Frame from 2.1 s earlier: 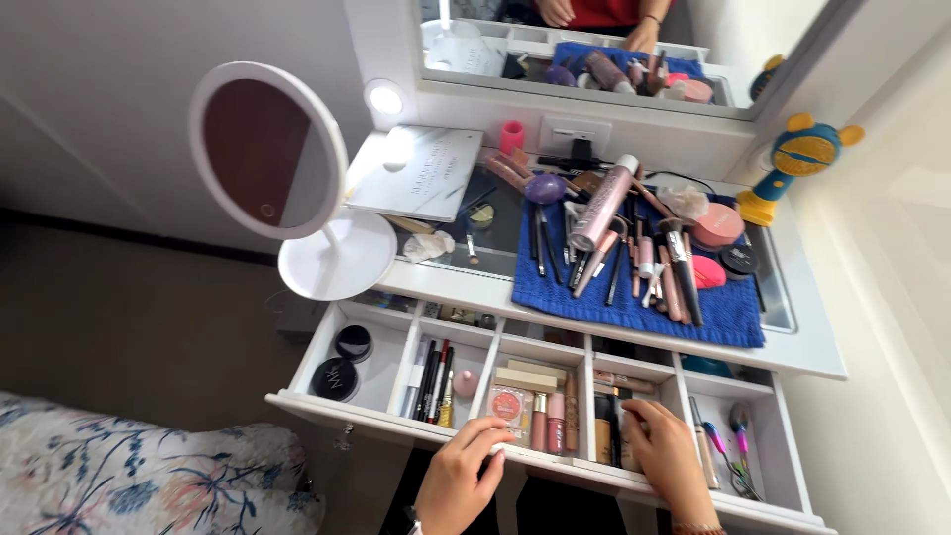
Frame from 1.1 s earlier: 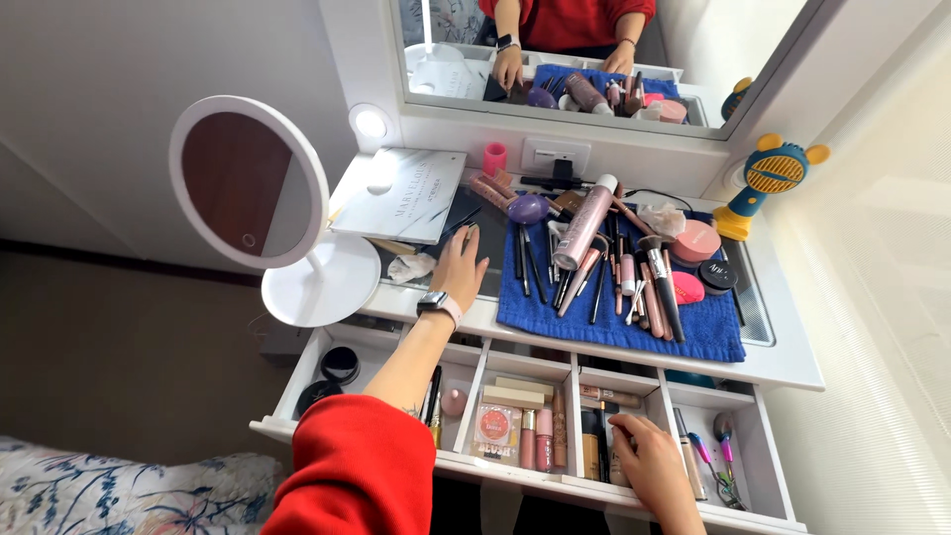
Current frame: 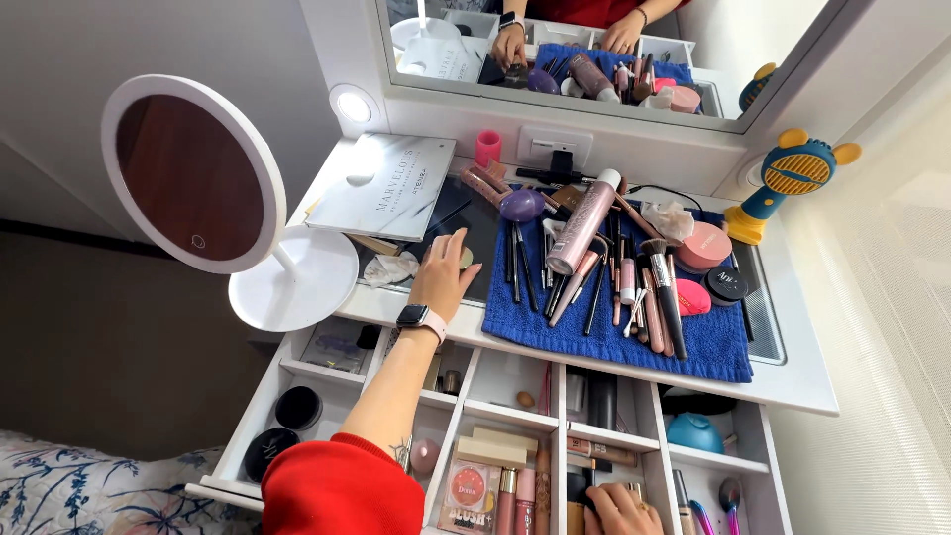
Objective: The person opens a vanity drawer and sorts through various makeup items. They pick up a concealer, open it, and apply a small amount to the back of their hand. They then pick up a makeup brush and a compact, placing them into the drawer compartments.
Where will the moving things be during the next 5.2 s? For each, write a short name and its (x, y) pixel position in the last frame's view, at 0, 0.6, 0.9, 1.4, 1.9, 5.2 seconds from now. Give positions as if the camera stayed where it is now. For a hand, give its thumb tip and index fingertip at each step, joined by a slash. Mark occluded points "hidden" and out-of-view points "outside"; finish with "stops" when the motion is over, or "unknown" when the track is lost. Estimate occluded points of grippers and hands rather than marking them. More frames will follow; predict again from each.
small round gold-lidded jar: (464, 257) (520, 399) (505, 400) (484, 403) stops
purple egg-shaped sponge case: (522, 205) (522, 205) (522, 205) (522, 205) (513, 202) (318, 381)
black makeup pencil: (507, 256) (507, 256) (507, 256) (507, 256) (507, 256) (532, 352)
left hand: (476, 265)/(465, 232) (533, 422)/(534, 386) (512, 405)/(521, 387) (521, 482)/(536, 469) outside/(459, 534) outside
right hand: (587, 509)/(588, 494) (578, 521)/(587, 512) outside/(591, 517) (578, 399)/(572, 371) (513, 214)/(512, 195) (541, 334)/(552, 381)

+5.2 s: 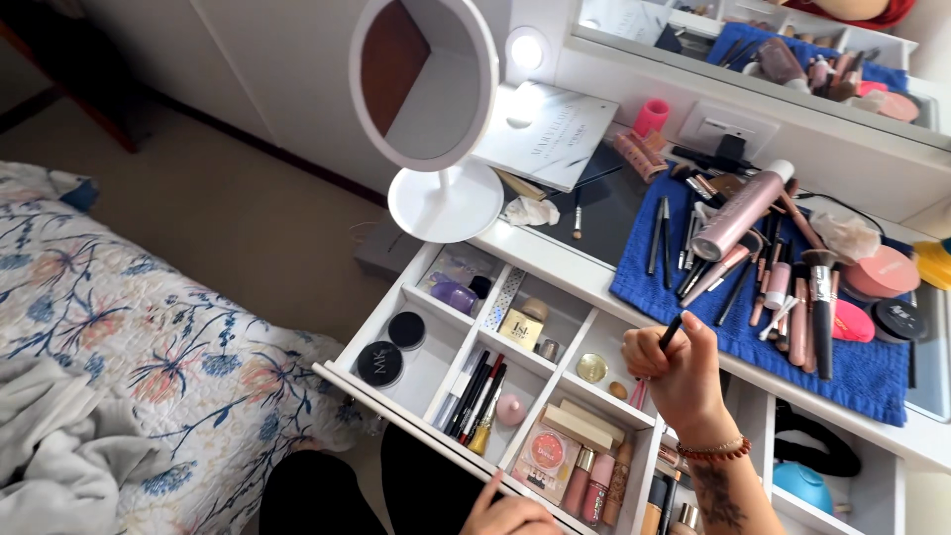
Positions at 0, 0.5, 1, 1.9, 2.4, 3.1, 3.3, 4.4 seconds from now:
black makeup pencil: (670, 331) (541, 382) (496, 390) stops
left hand: (551, 532)/outside (503, 425)/(504, 417) (501, 436)/(502, 440) (479, 426)/(487, 402) (485, 385)/(511, 377) (482, 438)/(480, 436) (477, 426)/(485, 415) (504, 469)/(517, 457)
right hand: (681, 318)/(673, 367) (554, 319)/(540, 360) (513, 355)/(521, 365) (720, 483)/(720, 480) (697, 475)/(692, 467) (680, 469)/(676, 464) (704, 473)/(699, 467) (692, 467)/(691, 451)

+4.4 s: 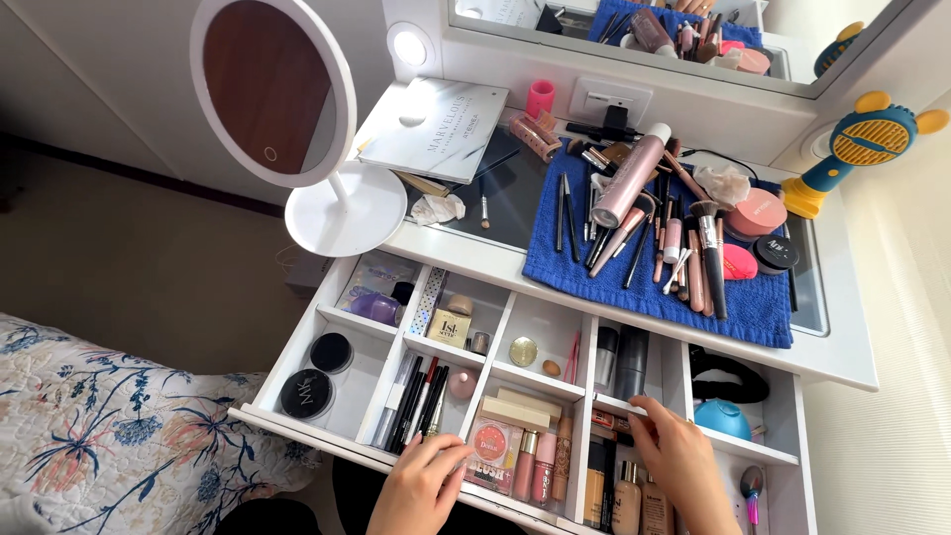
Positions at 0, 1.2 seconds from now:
left hand: (459, 467)/(470, 453) (476, 507)/(496, 450)

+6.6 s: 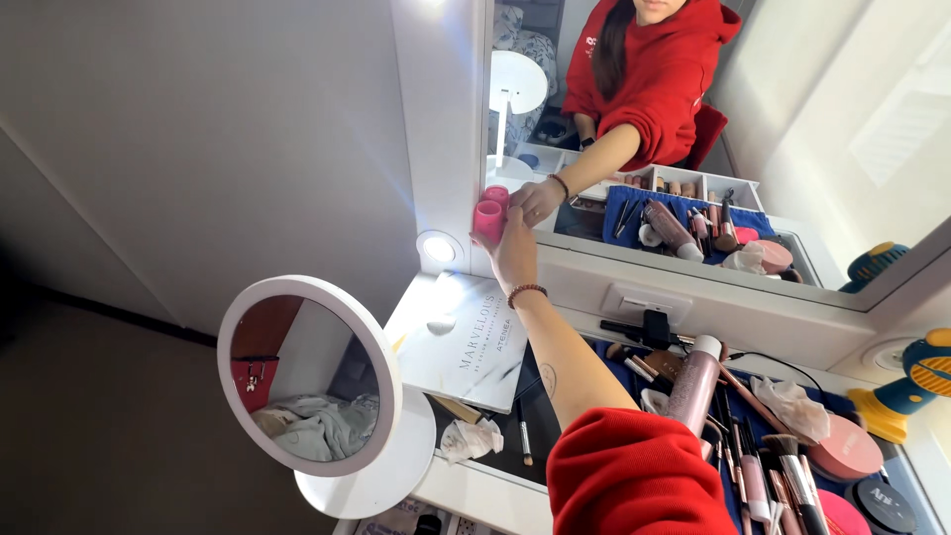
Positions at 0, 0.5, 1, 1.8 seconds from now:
right hand: (471, 234)/(501, 219) (529, 344)/(534, 324) outside outside

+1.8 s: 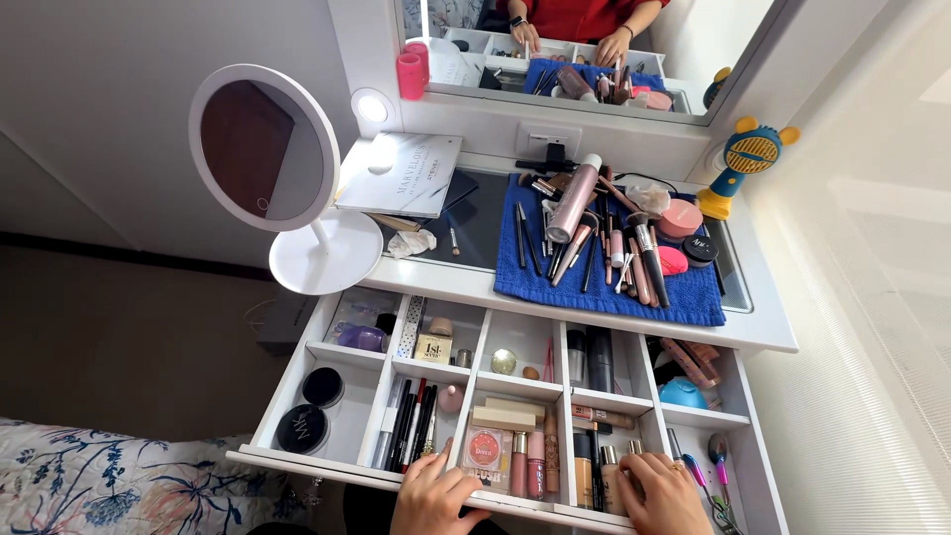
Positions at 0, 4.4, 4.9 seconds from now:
right hand: (619, 476)/(621, 473) (710, 265)/(711, 246) (696, 273)/(700, 255)

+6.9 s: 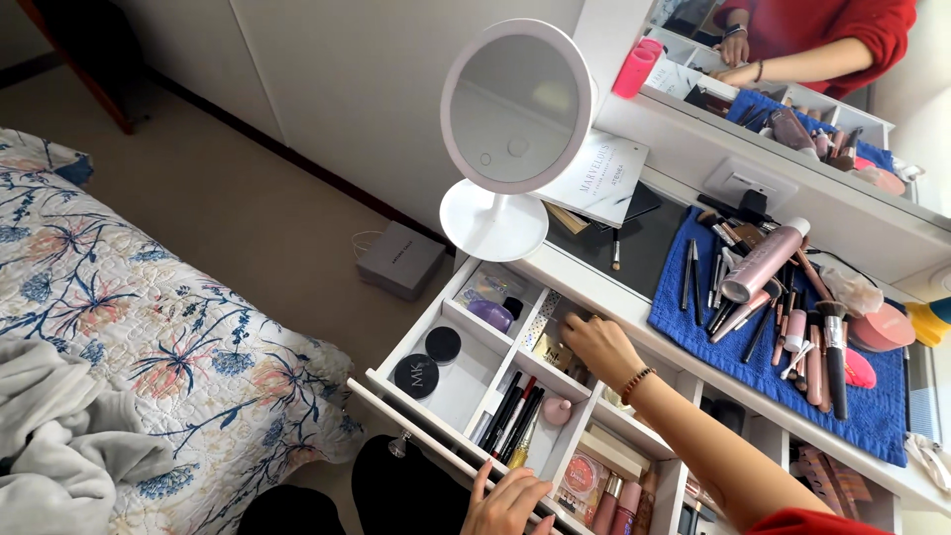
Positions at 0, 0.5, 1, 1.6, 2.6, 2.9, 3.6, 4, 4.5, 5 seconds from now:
left hand: (552, 514)/(548, 492) (548, 512)/(546, 493) (543, 514)/(542, 493) (545, 513)/(545, 493) (518, 520)/(521, 493) (505, 521)/(514, 494) (512, 521)/(510, 498) (504, 512)/(507, 479) (504, 520)/(505, 482) (548, 514)/(546, 483)
right hand: (593, 339)/(575, 337) (614, 356)/(594, 345) (592, 361)/(575, 326) (623, 370)/(589, 339) (657, 445)/(638, 419) (720, 406)/(708, 385) (759, 339)/(750, 333) (736, 308)/(751, 297) (824, 299)/(844, 310) (756, 333)/(769, 325)

